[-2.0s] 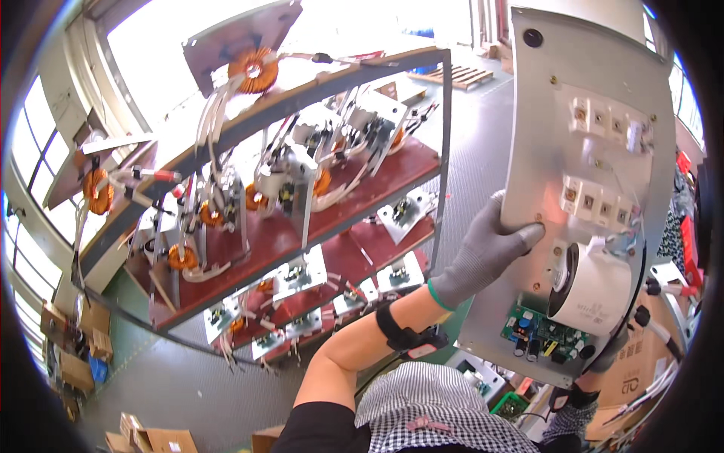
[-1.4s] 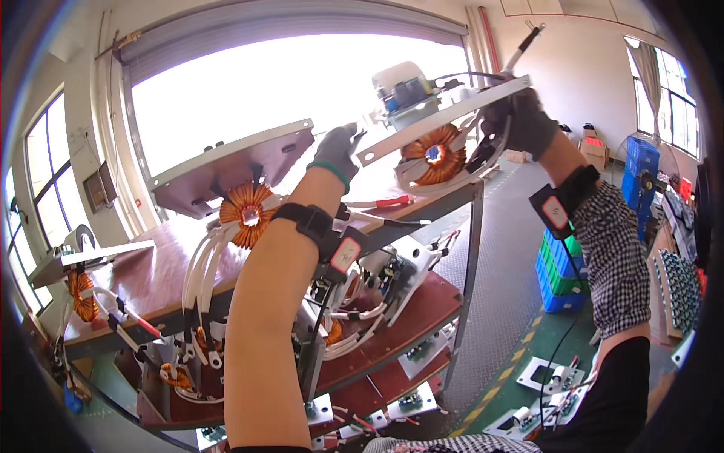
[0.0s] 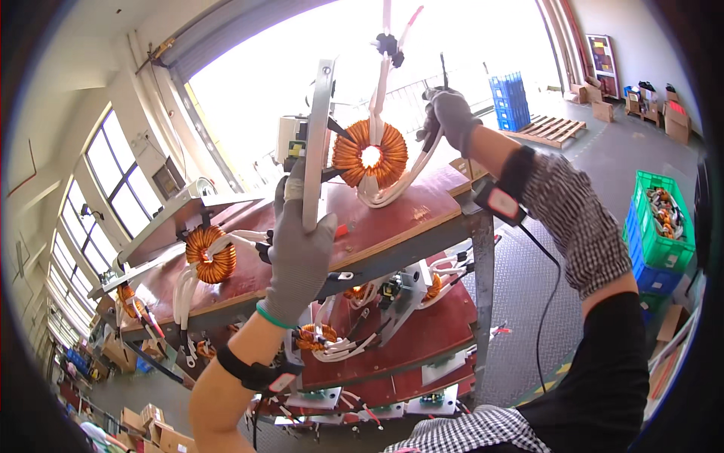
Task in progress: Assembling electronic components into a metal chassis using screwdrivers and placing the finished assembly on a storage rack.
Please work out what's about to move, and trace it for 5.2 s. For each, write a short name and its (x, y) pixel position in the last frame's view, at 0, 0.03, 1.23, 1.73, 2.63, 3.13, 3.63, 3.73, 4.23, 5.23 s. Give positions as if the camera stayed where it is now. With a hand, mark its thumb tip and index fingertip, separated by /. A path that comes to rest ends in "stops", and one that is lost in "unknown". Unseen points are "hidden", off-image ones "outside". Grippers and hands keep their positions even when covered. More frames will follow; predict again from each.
metal chassis assembly with copper coil and terminal modules: (328, 147) (327, 147) (345, 132) (349, 132) (226, 202) hidden hidden hidden hidden hidden
metal chassis plate with cutout, capacitor and circuit board: (187, 224) (187, 224) (187, 224) (187, 224) (181, 225) (181, 283) hidden hidden hidden hidden
left hand: (326, 218)/(301, 163) (326, 219)/(298, 164) (340, 199)/(313, 157) (335, 205)/(314, 167) (199, 289)/(190, 273) (200, 327)/(200, 306) outside unknown
right hand: (427, 95)/(422, 101) (422, 93)/(418, 101) (477, 68)/(483, 63) (405, 102)/(403, 107) (163, 228)/(197, 250) (125, 327)/(137, 320) unknown

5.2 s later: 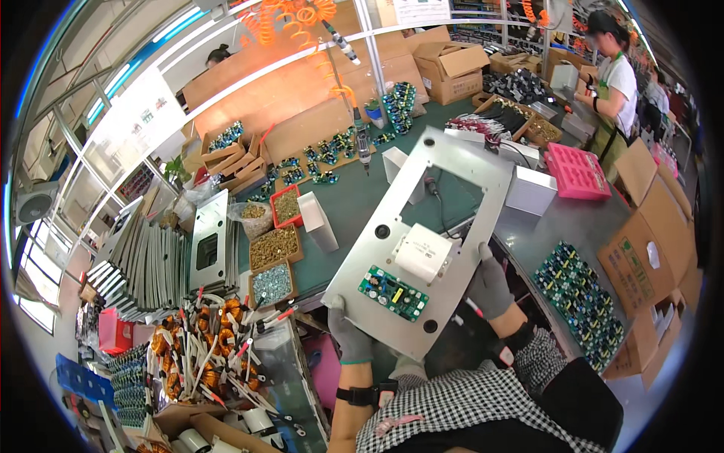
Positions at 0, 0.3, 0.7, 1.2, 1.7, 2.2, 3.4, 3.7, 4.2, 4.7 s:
metal chassis plate with cutout, capacitor and circuit board: (421, 240) (351, 154) (325, 196) (344, 200) (347, 210) (360, 195) stops
aluminium heat sink with white terminal modules and black wire: (532, 190) (532, 190) hidden hidden hidden hidden (438, 119) (382, 156) (355, 293) (363, 254)
left hand: (341, 300)/(350, 284) (336, 279)/(332, 257) (380, 240)/(387, 233) (386, 209)/(395, 211) (385, 217)/(389, 215) (381, 247)/(374, 253) (376, 237)/(381, 246) (335, 210)/(372, 199) (347, 305)/(349, 297) (374, 261)/(364, 262)
right hand: (484, 245)/(465, 244) (427, 133)/(414, 138) (336, 150)/(342, 155) (323, 180)/(332, 182) (336, 187)/(335, 189) (365, 165)/(358, 165) (458, 130)/(449, 106) (411, 158)/(396, 152) (355, 197)/(342, 193) (348, 211)/(340, 219)

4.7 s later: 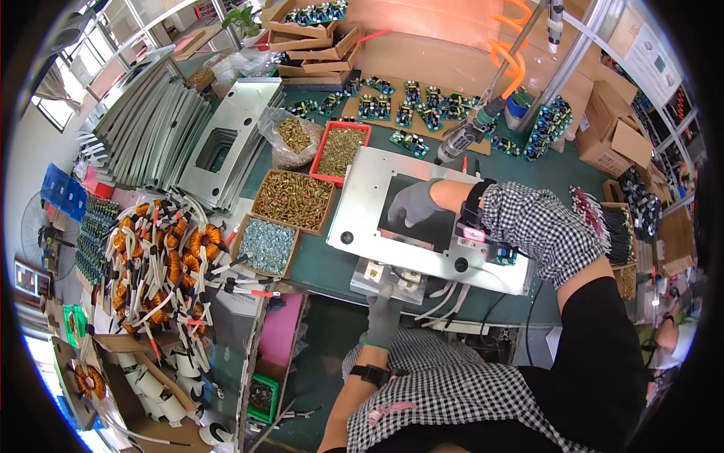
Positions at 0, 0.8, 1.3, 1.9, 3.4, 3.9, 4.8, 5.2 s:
aluminium heat sink with white terminal modules and black wire: (390, 275) (413, 239) (416, 222) stops
pneumatic screwdriver with orange coiled hose: (467, 134) (467, 134) (467, 134) (463, 135) (556, 209) (550, 195) (532, 206) (530, 190)
small brass screw: hidden hidden hidden hidden hidden hidden (432, 255) (436, 219)
left hand: (395, 294)/(385, 282) (400, 262)/(408, 255) (415, 267)/(410, 263) (286, 237)/(292, 245) (335, 156)/(338, 155) (355, 186)/(356, 178) (402, 255)/(403, 259) (368, 279)/(368, 271)
right hand: (411, 225)/(394, 222) (417, 237)/(407, 233) (514, 164)/(495, 145) (476, 133)/(467, 107) (526, 207)/(525, 180) (538, 201)/(524, 155) (507, 220)/(502, 173) (521, 197)/(511, 151)

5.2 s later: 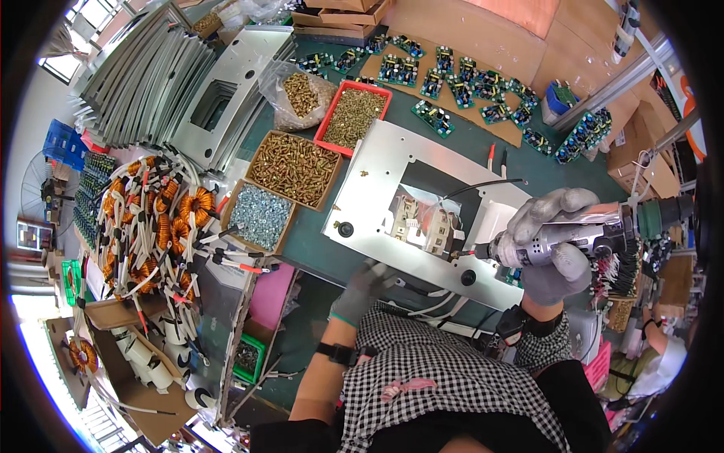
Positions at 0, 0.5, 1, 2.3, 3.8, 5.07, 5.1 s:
pneumatic screwdriver with orange coiled hose: (571, 236) (572, 225) (588, 225) (605, 183) (572, 177) (560, 176) (560, 176)
small brass screw: (457, 254) (473, 243) (499, 239) (521, 181) (495, 175) (487, 183) (487, 183)
left hand: (366, 264)/(367, 254) (392, 255)/(375, 240) (394, 249)/(376, 243) (389, 262)/(394, 250) (399, 270)/(396, 267) (405, 263)/(403, 261) (405, 263)/(403, 261)
right hand: (565, 258)/(571, 194) (564, 247)/(571, 189) (580, 243)/(584, 191) (591, 191)/(594, 140) (519, 178)/(541, 146) (518, 179)/(532, 148) (518, 178)/(532, 147)

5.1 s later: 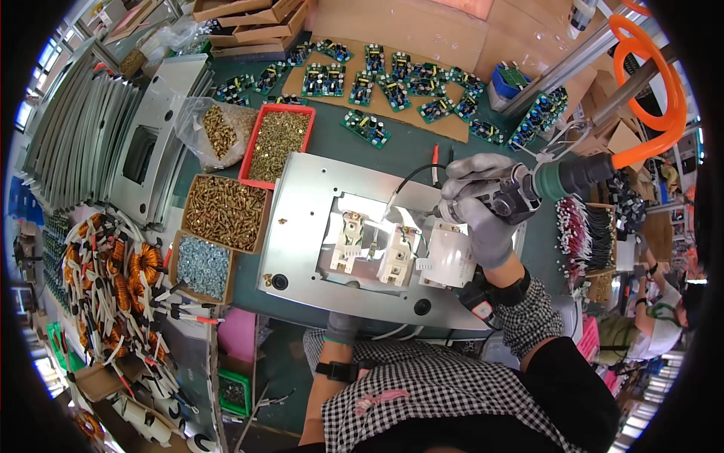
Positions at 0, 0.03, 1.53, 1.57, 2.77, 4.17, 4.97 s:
aluminium heat sink with white terminal modules and black wire: (372, 247) (372, 247) hidden hidden (335, 285) (335, 285) (371, 240)
pneumatic screwdriver with orange coiled hose: (515, 195) (514, 195) (512, 191) (512, 191) (533, 254) (448, 373) (470, 302)
small brass screw: (268, 282) (268, 282) (268, 282) (268, 282) (268, 283) (321, 299) (308, 327)
right hand: (460, 204)/(476, 164) (460, 203)/(476, 163) (459, 196)/(476, 163) (459, 196)/(476, 163) (538, 263)/(543, 169) (419, 383)/(432, 323) (430, 327)/(444, 246)

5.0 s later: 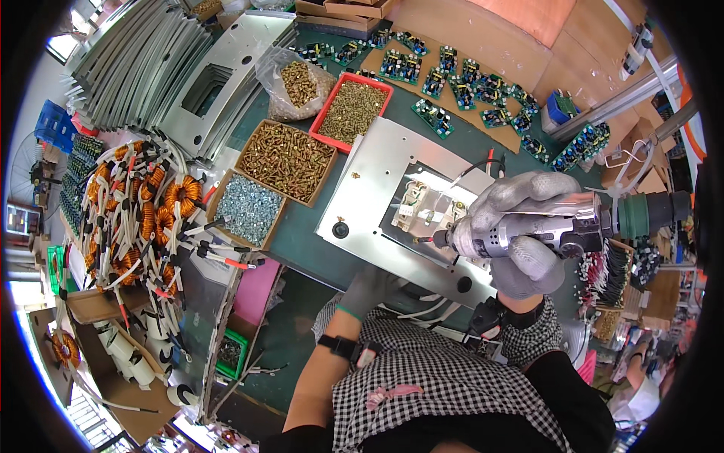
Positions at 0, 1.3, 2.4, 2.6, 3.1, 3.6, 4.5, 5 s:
aluminium heat sink with white terminal modules and black wire: (430, 212) (418, 186) stops
pneumatic screwdriver with orange coiled hose: (554, 229) (458, 218) (444, 220) (465, 236) (540, 202) (538, 181) (477, 113) (513, 119)
small brass screw: (416, 239) (371, 233) (377, 235) stops
small brass screw: hidden hidden hidden hidden (388, 213) (390, 176) hidden hidden
small brass screw: (355, 174) (355, 174) (355, 174) (355, 174) (355, 174) (355, 174) (361, 172) (393, 192)
left hand: (385, 252)/(400, 254) (386, 242)/(395, 224) (339, 258)/(333, 246) (336, 231)/(331, 217) (375, 204)/(388, 204) (378, 191)/(398, 204) (360, 179)/(358, 168) (387, 196)/(392, 188)
right hand: (519, 253)/(540, 181) (396, 230)/(401, 189) (381, 235)/(379, 199) (389, 255)/(403, 204) (513, 235)/(541, 141) (498, 210)/(527, 132) (430, 122)/(447, 95) (452, 127)/(469, 88)

